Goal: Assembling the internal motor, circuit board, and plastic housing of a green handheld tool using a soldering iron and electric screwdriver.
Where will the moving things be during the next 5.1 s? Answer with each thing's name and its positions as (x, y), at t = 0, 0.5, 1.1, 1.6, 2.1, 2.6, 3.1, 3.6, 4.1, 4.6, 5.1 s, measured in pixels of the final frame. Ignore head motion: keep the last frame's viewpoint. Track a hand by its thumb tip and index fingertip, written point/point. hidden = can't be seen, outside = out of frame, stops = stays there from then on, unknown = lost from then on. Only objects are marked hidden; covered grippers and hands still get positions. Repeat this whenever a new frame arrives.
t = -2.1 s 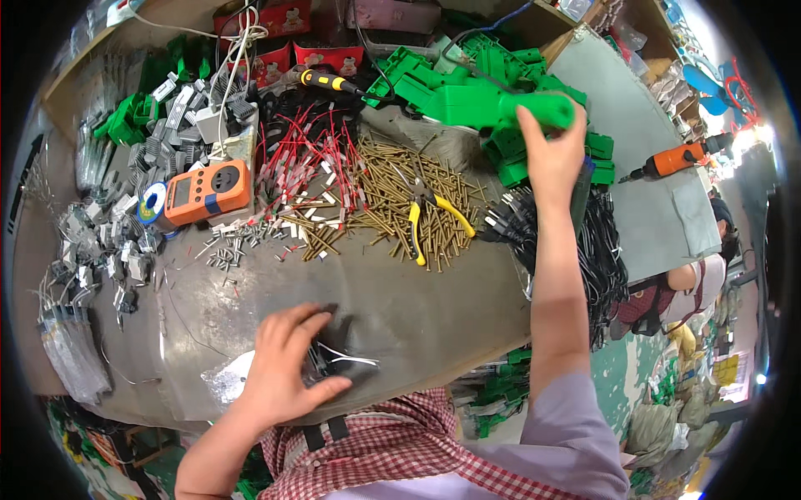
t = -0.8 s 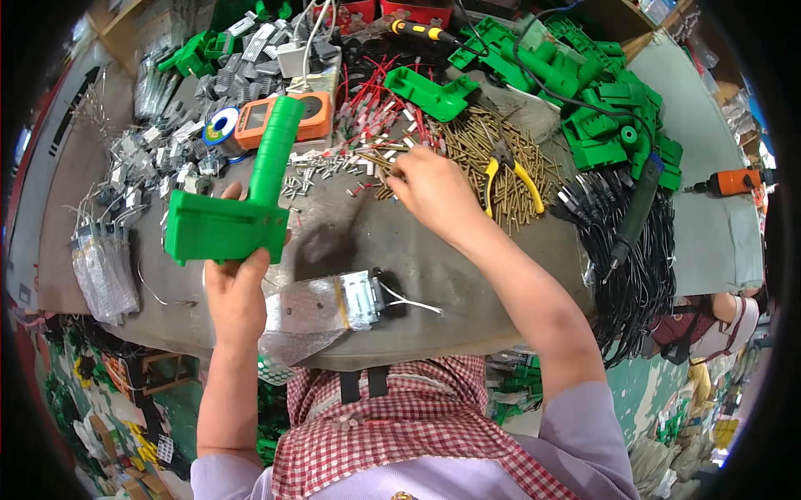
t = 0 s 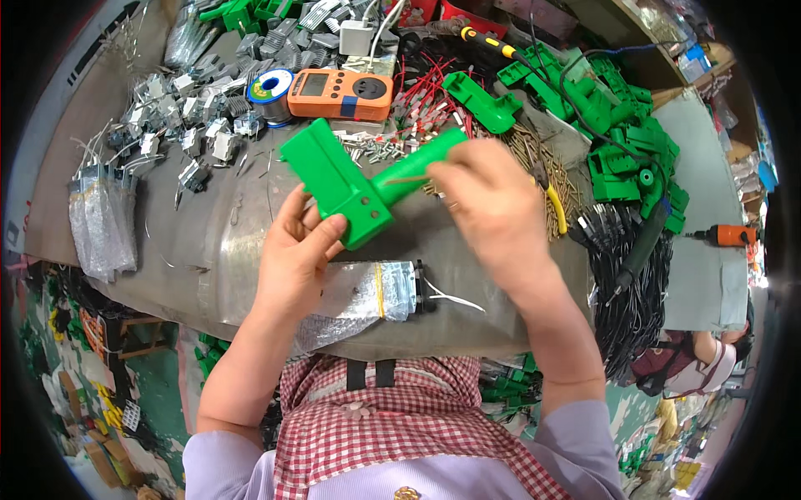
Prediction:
green housing half with handle: (357, 190) (397, 244) (442, 213) (472, 226) (411, 301) (452, 268) (449, 272) (460, 292) (448, 293) stops
bubble-wrapped metal blade unit: (360, 295) (360, 295) (360, 295) (360, 295) (315, 295) (341, 297) (320, 291) stops
long brass screw: (408, 180) (427, 246) (427, 197) hidden hidden hidden hidden hidden hidden hidden hidden
long brass screw: hidden hidden (510, 234) (480, 233) hidden hidden hidden hidden hidden hidden hidden
dark electric screwdriver: (645, 244) (645, 244) (645, 244) (645, 244) (645, 244) (645, 244) (651, 238) (586, 261) (564, 292) stops
left hand: (340, 218)/(328, 180) (362, 269)/(343, 203) (401, 234)/(396, 186) (430, 260)/(387, 191) (419, 316)/(416, 259) (411, 316)/(415, 255) (397, 310)/(399, 254) (405, 324)/(416, 268) (397, 321)/(402, 268) (395, 321)/(402, 267) (403, 329)/(406, 268)
right hand: (451, 193)/(453, 180) (463, 274)/(464, 255) (517, 230)/(509, 201) (479, 244)/(489, 227) (453, 323)/(427, 297) (503, 289)/(472, 259) (628, 244)/(659, 224) (618, 251)/(604, 232) (607, 282)/(596, 260) stops

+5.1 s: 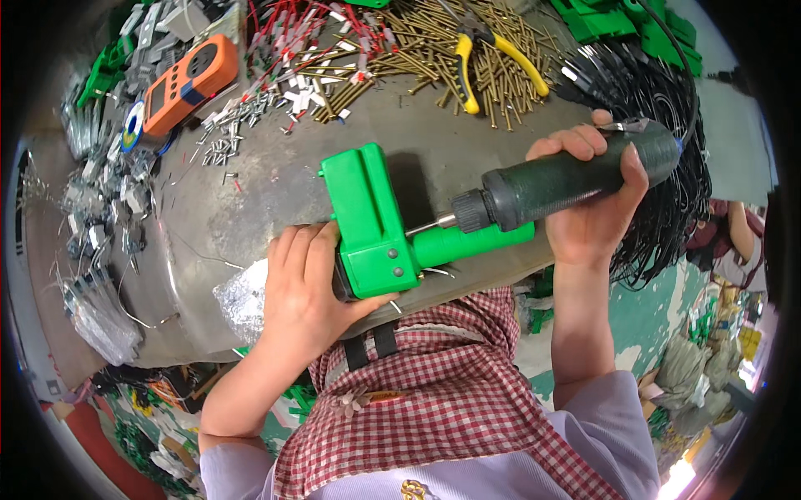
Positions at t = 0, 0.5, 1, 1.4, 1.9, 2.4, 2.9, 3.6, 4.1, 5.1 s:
green housing half with handle: (390, 237) (385, 234) (390, 241) (378, 240) (347, 269) (339, 280) (339, 280) (407, 258) (378, 230) (384, 229)
bubble-wrapped metal blade unit: (275, 290) (281, 285) (297, 283) (307, 276) (287, 274) (258, 291) (258, 291) (311, 268) (295, 261) (281, 268)
dark electric screwdriver: (566, 179) (577, 182) (579, 212) (581, 210) (641, 163) (647, 78) stops
green dot sticker strip: (264, 351) (264, 351) (264, 351) (264, 351) (268, 348) (273, 345) (244, 349) (252, 358) (259, 365) (259, 365)
left hand: (376, 288)/(336, 225) (390, 303)/(340, 216) (367, 283)/(347, 226) (372, 268)/(352, 218) (336, 248)/(310, 196) (275, 350)/(271, 343) (271, 352)/(263, 348) (311, 304)/(295, 260) (316, 281)/(294, 263) (254, 109)/(269, 113)
right hand: (635, 156)/(604, 115) (658, 158)/(624, 109) (654, 192)/(626, 141) (645, 196)/(627, 156) (687, 113)/(636, 93) (310, 308)/(286, 306) (272, 355)/(263, 345) (432, 133)/(425, 120) (271, 84)/(290, 81) (312, 87)/(318, 77)

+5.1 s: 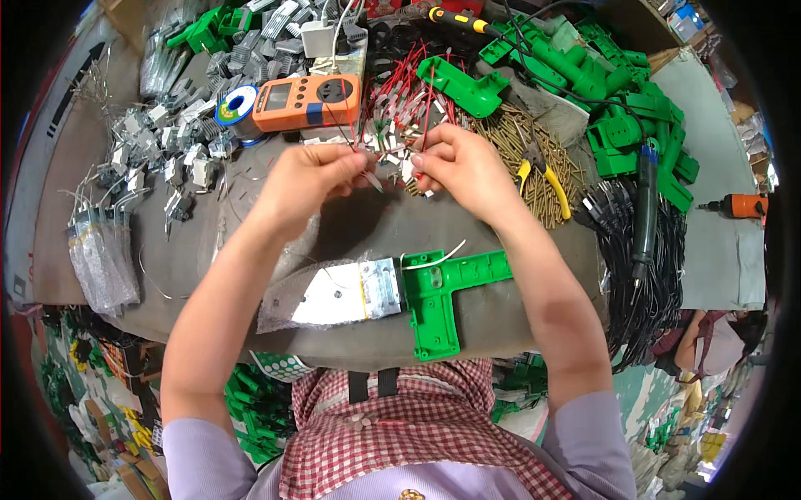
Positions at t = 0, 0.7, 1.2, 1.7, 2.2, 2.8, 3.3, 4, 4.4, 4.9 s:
green housing half with handle: (438, 285) (438, 285) (438, 285) (438, 285) (428, 292) (431, 296) (430, 301) (435, 295) (431, 302) (428, 309)
indicator light with red and black leads: (427, 119) (417, 293) (469, 252) (509, 235) (470, 271) (461, 273) (435, 295) (464, 291) stops
indicator light with red and black leads: (360, 162) (423, 214) (472, 258) (502, 243) (492, 277) (479, 276) (492, 265) (514, 245) (481, 290) (458, 295)
left hand: (364, 158)/(369, 165) (350, 312)/(346, 299) (328, 379)/(334, 343) (386, 271)/(381, 268) (398, 317)/(391, 251) (400, 327)/(393, 252) (397, 329)/(392, 253) (400, 326)/(395, 252) (399, 321)/(396, 250) (396, 328)/(394, 254)
right hand: (411, 161)/(413, 154) (455, 304)/(445, 292) (498, 281)/(497, 288) (485, 282)/(494, 273) (462, 286)/(458, 270) (457, 280)/(452, 266) (457, 290)/(449, 278) (504, 257)/(488, 261) (469, 290)/(465, 278) (456, 298)/(450, 284)

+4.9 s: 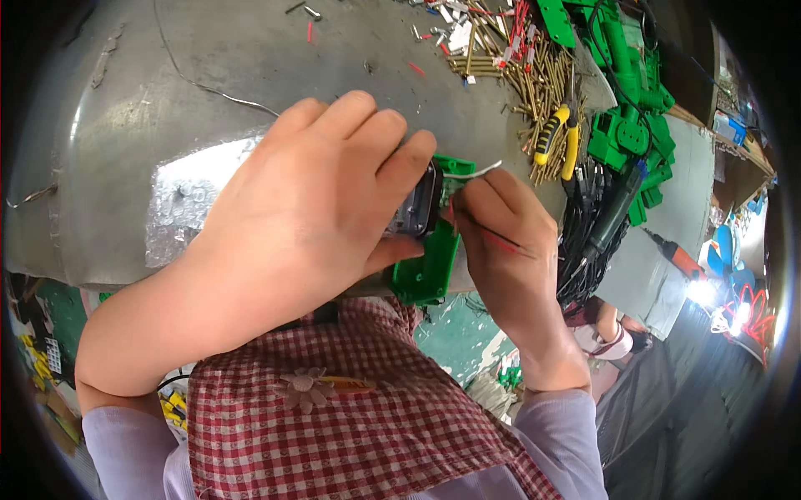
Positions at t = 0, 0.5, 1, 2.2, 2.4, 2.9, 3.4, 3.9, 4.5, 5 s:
green housing half with handle: (436, 235) (455, 242) (440, 301) (431, 246) (433, 249) stops
bubble-wrapped metal blade unit: (300, 203) (270, 197) hidden (321, 244) (322, 248) (330, 244) stops
indicator light with red and black leads: (452, 215) (452, 215) (255, 350) (380, 174) (382, 184) (383, 182) (383, 189) (429, 206) (418, 196) (410, 131)
indicator light with red and black leads: (494, 235) (424, 329) (333, 399) (428, 171) (422, 176) (443, 182) (460, 187) (471, 234) (465, 223) (473, 165)
left hand: (378, 249)/(421, 143) (391, 269)/(466, 181) (417, 312)/(436, 248) (426, 191)/(430, 175) (425, 189)/(433, 167) (418, 214)/(433, 192) (393, 214)/(399, 207) (418, 177)/(402, 163) (399, 192)/(416, 179) (466, 173)/(462, 158)
right hand: (458, 223)/(463, 207) (529, 267)/(546, 245) (481, 339)/(512, 327) (442, 213)/(455, 210) (449, 217)/(462, 214) (442, 224)/(437, 208) (457, 222)/(457, 208) (448, 229)/(467, 220) (462, 228)/(471, 223) (465, 200)/(462, 197)

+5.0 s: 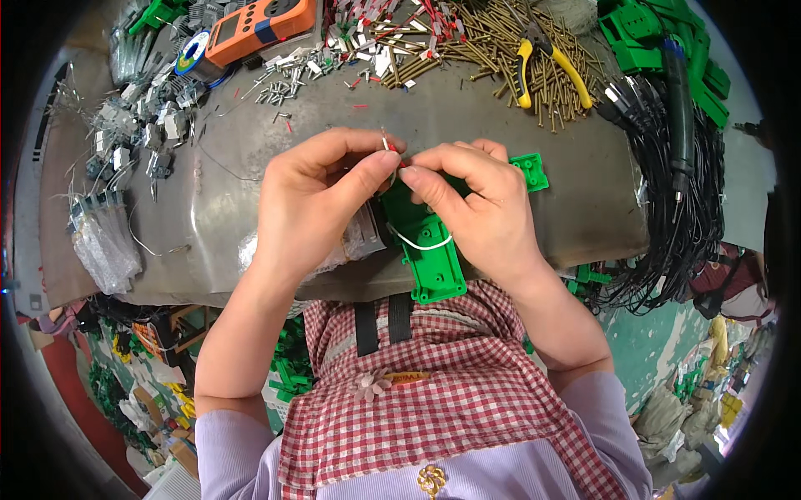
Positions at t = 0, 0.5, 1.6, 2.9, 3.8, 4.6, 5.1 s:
indicator light with red and black leads: (392, 150) (398, 145) (407, 147) (368, 159) (354, 172) (371, 179) (377, 174)
indicator light with red and black leads: (392, 150) (398, 145) (407, 147) (368, 159) (354, 172) (371, 179) (377, 174)
left hand: (385, 159)/(390, 149) (396, 160)/(396, 157) (400, 158)/(398, 155) (364, 177)/(351, 164) (348, 160)/(336, 136) (364, 174)/(360, 175) (313, 110)/(322, 97)
right hand: (402, 178)/(415, 177) (406, 172)/(418, 180) (410, 175)/(422, 187) (393, 174)/(405, 170) (384, 169)/(388, 164) (390, 181)/(404, 177) (389, 202)/(395, 187)

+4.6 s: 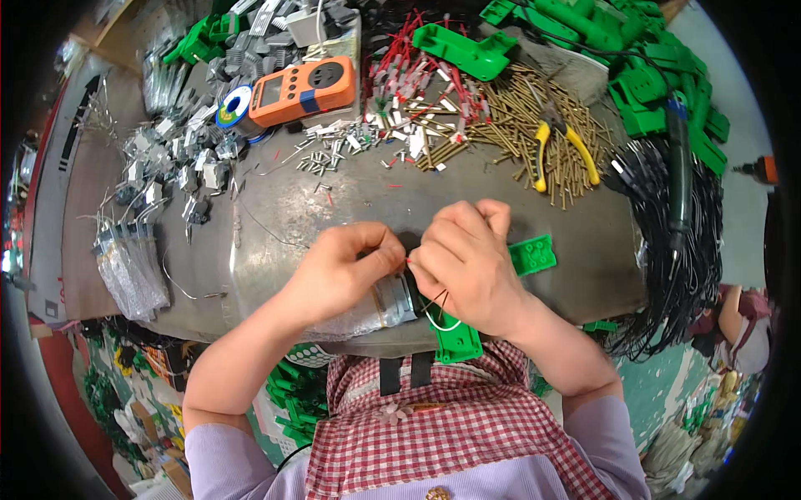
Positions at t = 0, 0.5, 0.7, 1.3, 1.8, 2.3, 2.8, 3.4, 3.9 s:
green housing half with handle: (453, 319) (453, 319) (453, 319) (453, 319) (453, 319) (453, 319) (432, 284) (456, 297) (460, 286)
bubble-wrapped metal blade unit: (357, 312) (357, 312) (357, 312) (357, 312) (357, 312) (372, 314) (347, 298) stops
indicator light with red and black leads: (408, 261) (415, 262) (408, 265) (405, 260) (415, 263) (429, 268) (442, 272) stops
indicator light with red and black leads: (408, 261) (415, 262) (408, 265) (405, 260) (415, 263) (429, 268) (442, 272) stops
small white wire sleeve: hidden (323, 186) (377, 239) (372, 252) (416, 262) (423, 259) (430, 255) stops
black power cord: hidden hidden hidden hidden hidden hidden (699, 255) (744, 221) (688, 224)
left hand: (397, 250)/(393, 249) (350, 184)/(359, 172) (368, 242)/(374, 232) (376, 258)/(366, 233) (395, 269)/(398, 256) (375, 259)/(373, 251) (354, 328)/(349, 256) (412, 351)/(391, 247) (482, 369)/(535, 351)
right hand: (420, 258)/(433, 256) (420, 279)/(425, 265) (422, 275)/(426, 266) (420, 269)/(425, 259) (428, 271)/(438, 264) (406, 270)/(412, 261) (683, 240)/(688, 236) (751, 230)/(737, 223) (697, 201)/(697, 189)

